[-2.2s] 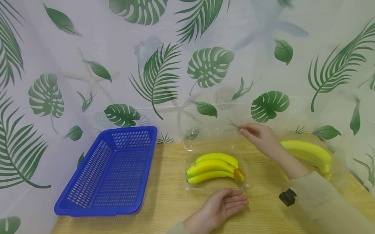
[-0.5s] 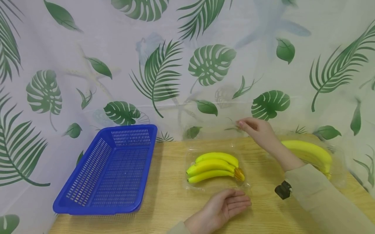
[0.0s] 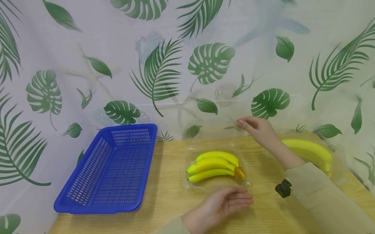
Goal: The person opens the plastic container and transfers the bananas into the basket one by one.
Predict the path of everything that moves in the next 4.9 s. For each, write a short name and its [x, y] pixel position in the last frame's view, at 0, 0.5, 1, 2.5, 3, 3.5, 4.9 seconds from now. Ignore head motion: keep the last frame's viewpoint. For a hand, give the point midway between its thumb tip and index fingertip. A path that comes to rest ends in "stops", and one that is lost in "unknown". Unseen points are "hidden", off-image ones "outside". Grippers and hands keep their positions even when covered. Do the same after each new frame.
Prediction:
left hand: [245, 183] [240, 172] [230, 160] [208, 145] [207, 147] [205, 148] [208, 156]

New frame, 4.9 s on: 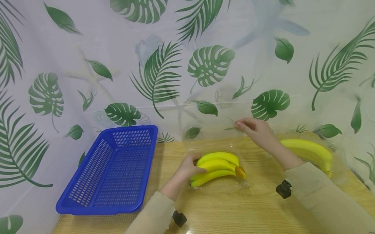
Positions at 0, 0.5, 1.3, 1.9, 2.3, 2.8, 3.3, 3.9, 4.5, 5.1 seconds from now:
bunch of yellow bananas: [216, 167] [216, 167] [217, 166] [216, 164] [217, 163] [217, 161] [216, 158] [211, 153] [202, 146] [185, 139]
clear plastic clamshell container: [215, 160] [215, 160] [215, 160] [214, 160] [215, 160] [215, 163] [215, 170] [214, 169] [213, 165] [212, 162]
left hand: [208, 158] [208, 159] [208, 158] [208, 155] [209, 154] [208, 152] [207, 149] [202, 144] [193, 138] [178, 133]

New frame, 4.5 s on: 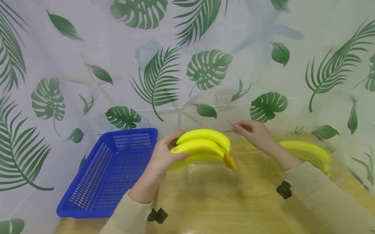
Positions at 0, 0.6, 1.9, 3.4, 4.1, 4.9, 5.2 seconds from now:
bunch of yellow bananas: [200, 148] [184, 141] [153, 134] [130, 141] [126, 142] [126, 151] [127, 155]
left hand: [193, 140] [178, 135] [150, 130] [127, 137] [123, 140] [124, 148] [126, 150]

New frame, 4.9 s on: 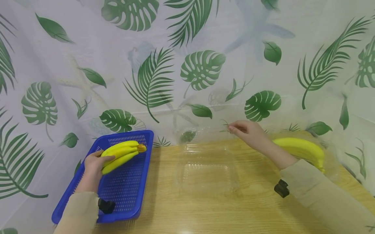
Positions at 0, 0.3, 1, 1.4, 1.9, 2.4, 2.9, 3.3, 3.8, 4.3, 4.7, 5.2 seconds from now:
bunch of yellow bananas: [120, 154] [122, 158] [121, 162] [122, 163] [116, 166] stops
clear plastic clamshell container: [207, 163] [207, 163] [206, 164] [207, 164] [206, 164] [206, 165] [205, 164] [204, 164] [204, 165] [203, 166] [202, 166] [200, 169]
left hand: [120, 151] [121, 153] [121, 157] [121, 158] [118, 153] [119, 150] [126, 146] [135, 142] [148, 139] [161, 139] [171, 140] [175, 146]

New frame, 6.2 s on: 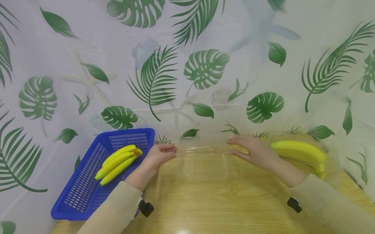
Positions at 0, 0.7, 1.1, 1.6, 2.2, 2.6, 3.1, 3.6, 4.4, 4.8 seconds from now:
clear plastic clamshell container: [204, 162] [204, 155] [203, 151] [203, 149] stops
left hand: [183, 147] [185, 145] [185, 145] [184, 144] [179, 140] [182, 138] [191, 137] [204, 137] [225, 143] [232, 144]
right hand: [232, 145] [229, 146] [229, 148] [228, 149] [230, 148] [234, 145] [242, 143] [254, 141] [284, 138] [301, 137]

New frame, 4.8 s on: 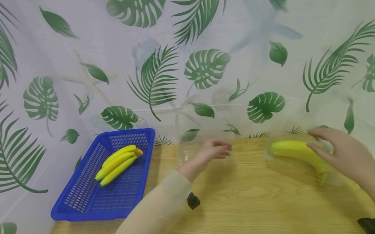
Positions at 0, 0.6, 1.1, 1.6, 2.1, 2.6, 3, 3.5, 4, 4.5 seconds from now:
clear plastic clamshell container: [302, 159] [302, 159] [302, 159] [302, 159] [302, 159] [302, 159] [303, 159] [299, 163] [294, 166] [292, 171]
single yellow banana: [301, 148] [301, 148] [301, 148] [301, 148] [301, 148] [301, 148] [304, 148] [300, 152] [295, 155] [293, 159]
left hand: [232, 144] [241, 142] [248, 142] [256, 144] [259, 145] [262, 145] [265, 147] [262, 152] [260, 157] [257, 166]
right hand: [302, 137] [332, 132] [345, 137] [347, 146] [343, 151] [338, 153] [335, 155] [330, 157] [327, 159] [326, 161]

